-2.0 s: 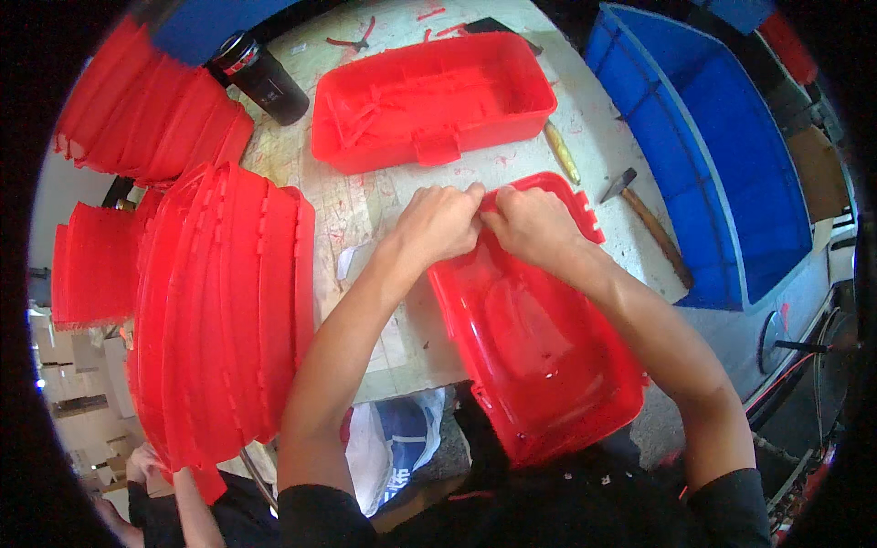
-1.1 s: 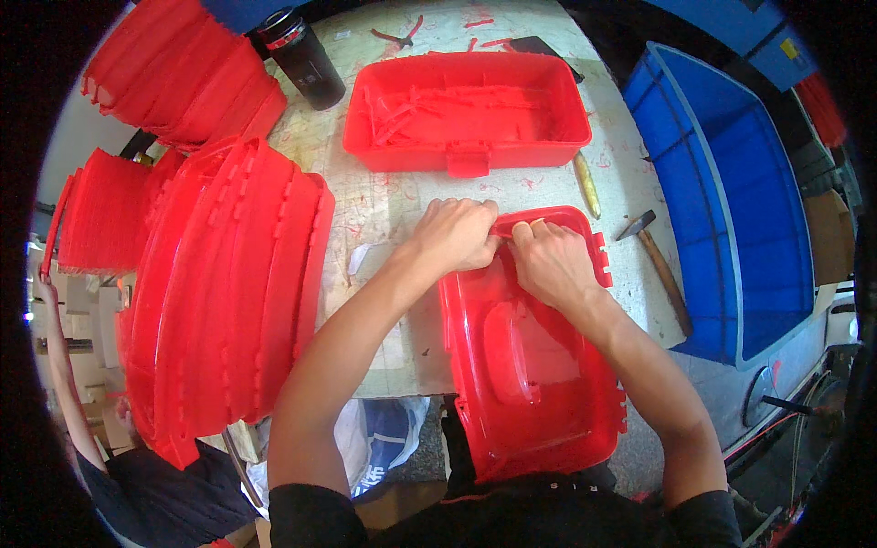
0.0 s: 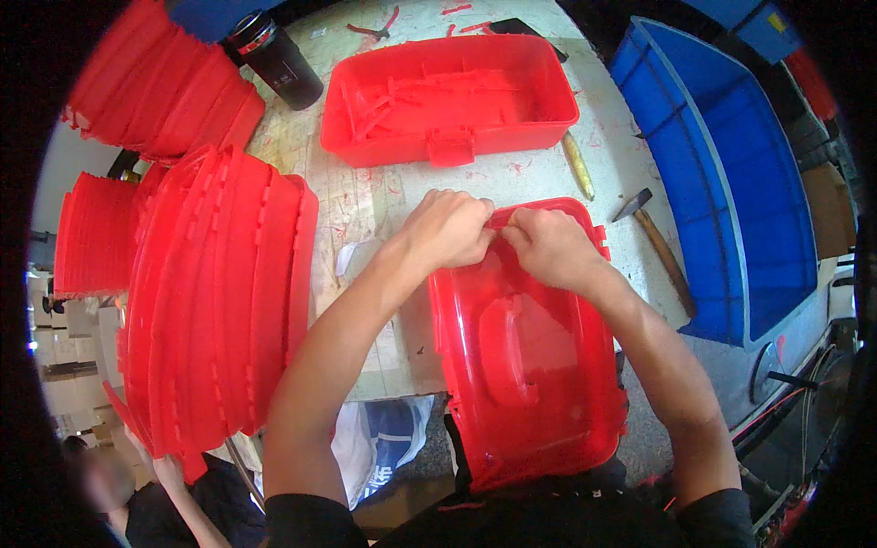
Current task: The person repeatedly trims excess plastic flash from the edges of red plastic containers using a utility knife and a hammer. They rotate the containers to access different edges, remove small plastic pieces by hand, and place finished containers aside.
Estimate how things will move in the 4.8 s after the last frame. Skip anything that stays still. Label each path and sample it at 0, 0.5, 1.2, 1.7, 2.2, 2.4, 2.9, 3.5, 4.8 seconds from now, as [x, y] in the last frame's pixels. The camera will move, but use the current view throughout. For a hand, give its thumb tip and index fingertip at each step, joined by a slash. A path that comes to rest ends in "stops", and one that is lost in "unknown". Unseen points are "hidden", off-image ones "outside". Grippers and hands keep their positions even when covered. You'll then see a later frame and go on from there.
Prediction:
red plastic toolbox lid: [526, 345] [530, 348] [532, 351] [534, 349] [533, 353] [522, 346] [446, 407] [411, 343] [460, 255]
thin red plastic strip: [497, 229] hidden hidden hidden hidden hidden hidden [562, 359] [556, 360]
left hand: [482, 232]/[472, 222] [482, 236]/[477, 227] [480, 233]/[480, 221] [484, 234]/[488, 217] [473, 245]/[468, 217] [421, 362]/[409, 335] [167, 372]/[192, 309] unknown
right hand: [509, 230]/[519, 237] [514, 235]/[524, 237] [502, 228]/[532, 218] [506, 229]/[532, 218] [515, 231]/[542, 219] [543, 226]/[564, 218] [554, 290]/[566, 302] [561, 366]/[556, 377] [559, 363]/[555, 385]

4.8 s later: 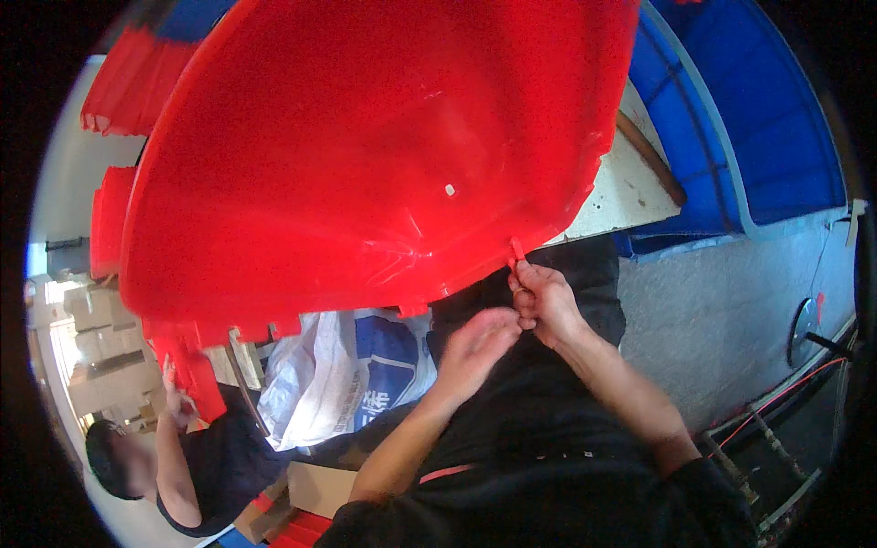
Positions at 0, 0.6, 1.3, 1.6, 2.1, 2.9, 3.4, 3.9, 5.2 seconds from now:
red plastic toolbox lid: [397, 151] [399, 138] [439, 125] [450, 137] [430, 160] [448, 144] [446, 160] [455, 163] [399, 160]
wooden-handled hammer: [644, 148] [644, 148] [644, 148] hidden hidden [678, 273] [541, 267] [544, 267] hidden
thin red plastic strip: [517, 255] [533, 274] [497, 271] [505, 263] hidden hidden hidden hidden hidden
left hand: [507, 323]/[519, 320] [511, 240]/[529, 247] [498, 273]/[511, 277] [500, 267]/[504, 270] [494, 266]/[499, 275] [504, 262]/[506, 268] [501, 258]/[504, 261] [501, 261]/[501, 263] [587, 231]/[591, 214]
right hand: [520, 259]/[518, 284] [548, 276]/[566, 280] [558, 236]/[560, 222] [560, 244]/[559, 212] [554, 255]/[555, 216] [651, 296]/[651, 269] [555, 304]/[560, 270] [565, 304]/[564, 271] [522, 71]/[509, 58]

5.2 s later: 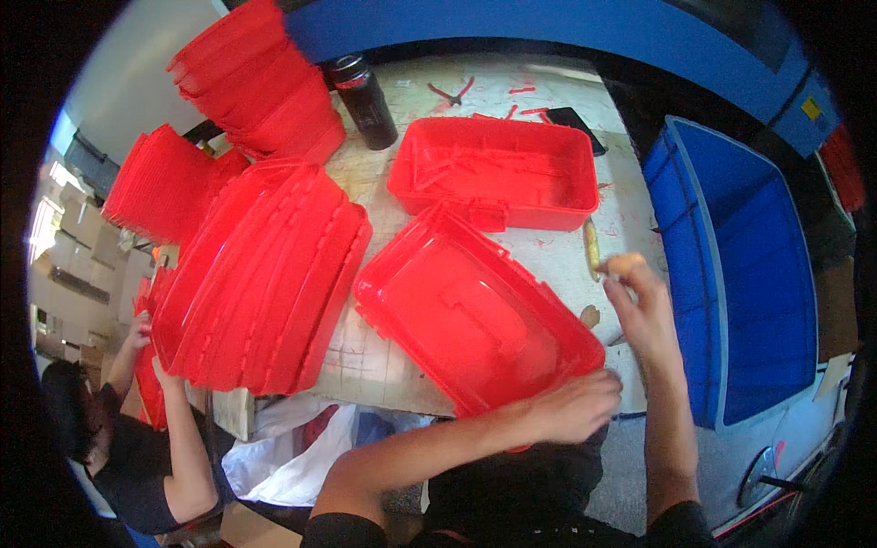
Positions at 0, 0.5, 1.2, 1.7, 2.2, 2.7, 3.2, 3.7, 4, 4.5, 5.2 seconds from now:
red plastic toolbox lid: [474, 312] [481, 344] [498, 351] [479, 375] [485, 356] [485, 360] [508, 371] [498, 364] [492, 364] [478, 366] [468, 367]
yellow-handled trimming knife: [592, 247] [633, 248] [597, 347] [584, 371] [574, 303] [596, 301] [560, 380] [570, 371] [568, 401] [598, 403] [592, 396]
left hand: [607, 417]/[612, 404] [537, 307]/[531, 275] [554, 329]/[570, 305] [532, 469]/[546, 461] [516, 408]/[533, 398] [531, 408]/[526, 400] [538, 316]/[540, 296] [555, 325]/[537, 308] [560, 324]/[539, 307] [562, 319]/[543, 306] [574, 317]/[551, 303]
right hand: [608, 286]/[603, 272] [630, 266]/[633, 261] [591, 352]/[583, 349] [567, 376]/[578, 354] [561, 310]/[564, 303] [594, 310]/[587, 314] [569, 379]/[556, 385] [571, 370]/[563, 380] [567, 401]/[561, 410] [589, 415]/[590, 411] [594, 401]/[598, 404]

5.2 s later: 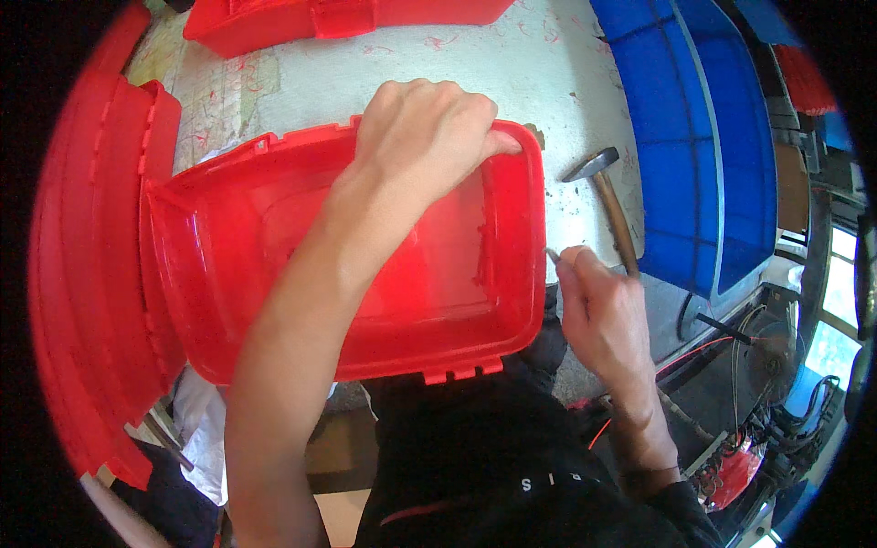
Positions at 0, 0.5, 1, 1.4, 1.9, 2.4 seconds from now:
red plastic toolbox lid: [359, 253] [358, 250] [348, 241] [337, 215] [337, 199] [380, 203]
yellow-handled trimming knife: [560, 264] [571, 286] [550, 207] [629, 239] [579, 261] [521, 153]
left hand: [510, 144]/[467, 128] [499, 139]/[458, 126] [513, 154]/[473, 139] [337, 45]/[315, 35] [199, 329]/[194, 341] [425, 99]/[387, 81]
right hand: [562, 271]/[568, 272] [563, 292]/[569, 285] [541, 209]/[561, 210] [615, 241]/[619, 228] [586, 263]/[573, 273] [532, 143]/[511, 167]

